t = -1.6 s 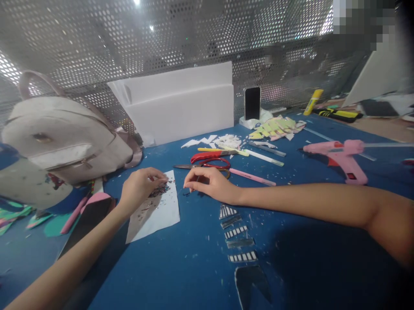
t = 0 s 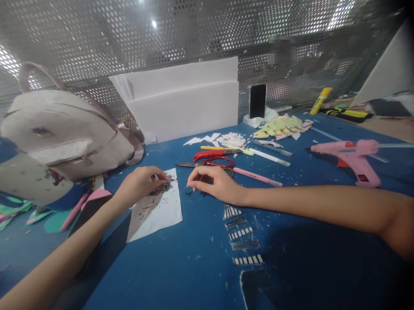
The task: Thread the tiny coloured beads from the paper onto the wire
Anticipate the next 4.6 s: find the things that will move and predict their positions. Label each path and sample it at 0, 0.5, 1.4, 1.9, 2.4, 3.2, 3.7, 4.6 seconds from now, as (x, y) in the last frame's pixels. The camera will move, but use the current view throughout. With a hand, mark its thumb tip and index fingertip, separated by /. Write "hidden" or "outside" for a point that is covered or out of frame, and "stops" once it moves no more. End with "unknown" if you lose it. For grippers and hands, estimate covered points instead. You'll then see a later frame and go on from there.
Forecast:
thin beaded wire: (189, 192) (189, 192) (185, 205) (186, 207) (187, 211) (189, 196) (187, 212) (190, 185)
left hand: (165, 182)/(166, 182) (162, 176)/(163, 178) (180, 213)/(174, 216) (179, 213)/(172, 213) (181, 214)/(176, 214) (179, 210)/(181, 214) (184, 212)/(184, 217) (183, 222)/(192, 227)
right hand: (190, 184)/(190, 188) (190, 185)/(190, 188) (192, 201)/(197, 206) (192, 204)/(196, 207) (193, 209)/(197, 214) (192, 206)/(196, 211) (190, 213)/(190, 214) (198, 174)/(194, 169)

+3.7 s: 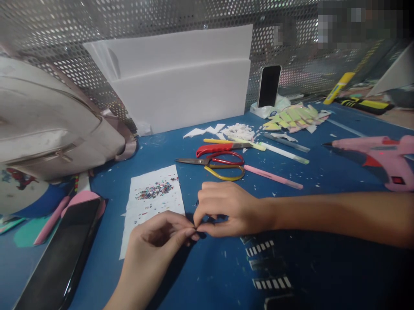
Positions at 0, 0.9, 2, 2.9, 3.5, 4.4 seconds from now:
thin beaded wire: (196, 226) (198, 191) (193, 195) stops
left hand: (191, 226)/(192, 233) (192, 239)/(204, 247) (184, 223)/(184, 217) (185, 224)/(185, 221) (184, 224)/(185, 223) (187, 226)/(189, 225)
right hand: (200, 230)/(200, 230) (208, 177)/(203, 171) (199, 215)/(203, 217) (204, 218)/(213, 222) stops

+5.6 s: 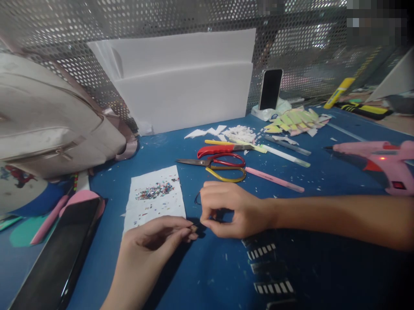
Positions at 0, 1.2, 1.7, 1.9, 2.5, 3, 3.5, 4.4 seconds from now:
thin beaded wire: (197, 198) (200, 229) (197, 205) (196, 209) (189, 208) (202, 202) (211, 166) (199, 168)
left hand: (188, 228)/(191, 228) (202, 258)/(206, 264) (195, 265)/(203, 276) (193, 261)/(204, 272) (185, 226)/(185, 240) (173, 219)/(176, 233) (190, 150)/(190, 166) (188, 192)/(184, 173)
right hand: (206, 223)/(214, 228) (202, 210)/(203, 211) (205, 202)/(201, 202) (204, 205)/(199, 205) (206, 193)/(199, 196) (210, 181)/(199, 187) (205, 187)/(200, 195) (204, 191)/(201, 199)

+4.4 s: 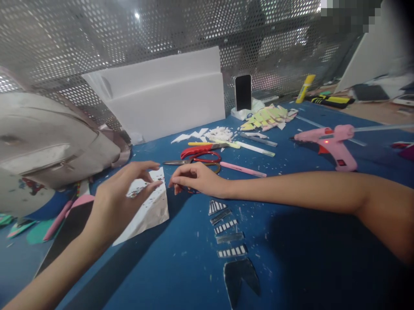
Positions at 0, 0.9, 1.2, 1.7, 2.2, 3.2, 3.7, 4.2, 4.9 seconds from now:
thin beaded wire: (169, 164) (165, 198) (162, 196) (163, 189) (171, 196) (164, 197) stops
left hand: (160, 182)/(158, 169) (146, 190)/(154, 193) (140, 188)/(143, 192) (138, 188)/(144, 191) (151, 194)/(159, 196) (153, 202)/(162, 205) (151, 199)/(155, 207) (163, 214)/(169, 219) (165, 216)/(168, 219)
right hand: (173, 181)/(173, 188) (169, 200)/(169, 201) (170, 202)/(171, 200) (175, 178)/(167, 183) (173, 182)/(170, 184) (170, 196)/(171, 198) (171, 199)/(169, 198) (171, 217)/(171, 209) (173, 221)/(171, 215)

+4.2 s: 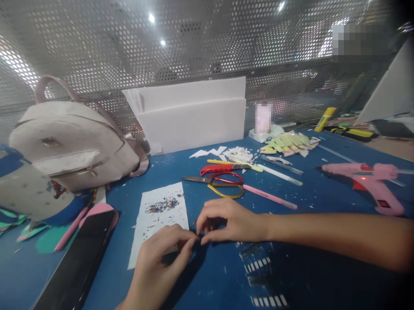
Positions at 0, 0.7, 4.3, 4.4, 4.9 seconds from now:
thin beaded wire: (194, 226) (194, 223) (200, 222) stops
right hand: (202, 246)/(200, 236) (203, 251)/(199, 243) (204, 199)/(206, 200) stops

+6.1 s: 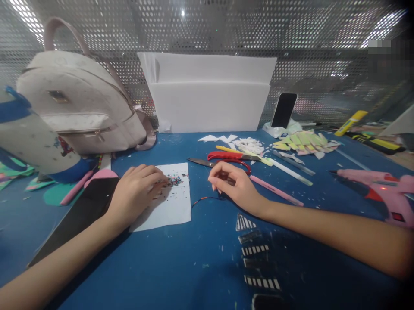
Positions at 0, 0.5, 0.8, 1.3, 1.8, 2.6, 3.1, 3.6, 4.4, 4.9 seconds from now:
tiny coloured bead: hidden hidden hidden hidden hidden (193, 200) (191, 206) (192, 208) (193, 209) (195, 211)
left hand: (166, 182)/(166, 184) (168, 183)/(169, 184) (169, 185)/(171, 185) (172, 187)/(172, 188) (171, 188)/(171, 190) (187, 200)/(189, 199) (189, 207)/(189, 204) (188, 210)/(189, 207) (189, 210)/(189, 208) (191, 213)/(193, 211)
right hand: (211, 178)/(212, 182) (211, 179)/(212, 183) (210, 178)/(212, 182) (210, 179)/(212, 183) (211, 180)/(213, 183) (213, 185)/(215, 191) (211, 205)/(219, 212) (210, 208)/(216, 213) (211, 206)/(217, 215) (208, 213)/(214, 218)

